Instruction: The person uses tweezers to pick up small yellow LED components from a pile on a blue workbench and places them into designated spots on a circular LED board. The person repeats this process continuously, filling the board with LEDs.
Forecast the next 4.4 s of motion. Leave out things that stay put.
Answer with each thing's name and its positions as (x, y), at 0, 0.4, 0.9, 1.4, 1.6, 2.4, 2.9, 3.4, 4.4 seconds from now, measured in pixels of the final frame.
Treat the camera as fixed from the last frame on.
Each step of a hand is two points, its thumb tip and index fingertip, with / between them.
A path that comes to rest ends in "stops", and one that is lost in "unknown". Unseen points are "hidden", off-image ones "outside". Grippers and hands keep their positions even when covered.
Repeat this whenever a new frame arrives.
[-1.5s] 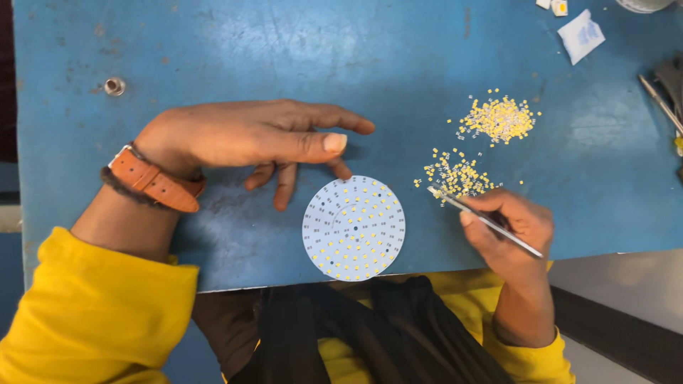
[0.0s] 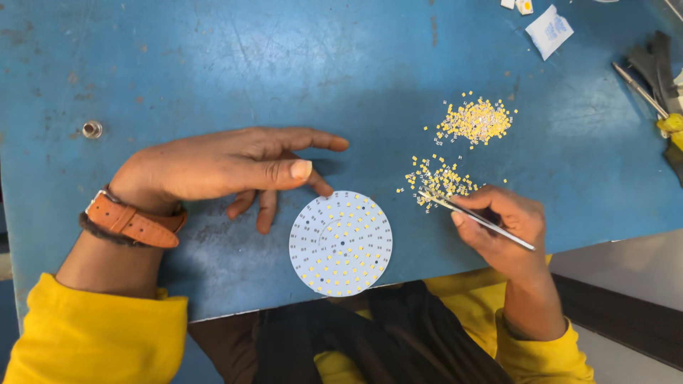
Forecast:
metal tweezers: (478, 220) (473, 229) (455, 279) (481, 197) (457, 241) (447, 246) (460, 260) (474, 233) (501, 199)
right hand: (455, 212)/(460, 200) (447, 231)/(450, 215) (430, 286)/(432, 267) (458, 188)/(470, 177) (438, 228)/(446, 215) (425, 248)/(429, 232) (441, 268)/(437, 250) (452, 231)/(455, 213) (521, 200)/(512, 210)

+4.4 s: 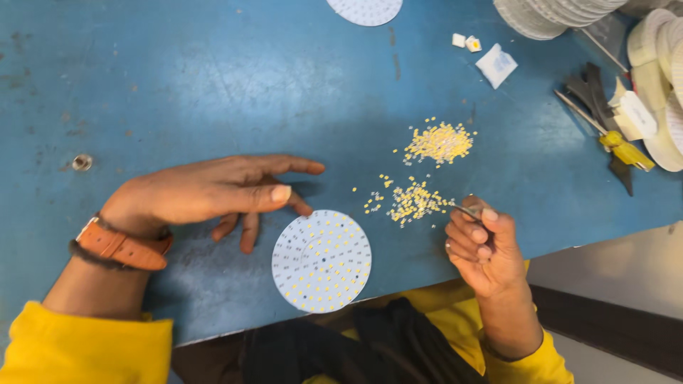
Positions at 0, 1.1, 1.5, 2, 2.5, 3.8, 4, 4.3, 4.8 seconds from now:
metal tweezers: (470, 212) (417, 262) (398, 287) (409, 291) (528, 209) (507, 248) (493, 260) (485, 269) (491, 273)
round white LED board: (322, 260) (330, 277) (332, 280) (332, 280) (332, 280) (312, 245) (330, 247) (335, 257) (335, 257)
left hand: (287, 192)/(326, 165) (335, 207)/(363, 184) (339, 210)/(362, 190) (337, 212)/(359, 185) (288, 186)/(320, 153) (278, 296)/(290, 270) (291, 302)/(314, 291) (265, 337)/(307, 332) (255, 337)/(273, 290)
right hand: (488, 212)/(481, 222) (396, 271)/(392, 250) (376, 284)/(383, 270) (394, 285)/(399, 268) (541, 212)/(520, 208) (490, 238)/(486, 227) (477, 252)/(480, 244) (465, 259)/(474, 250) (470, 260)/(477, 254)

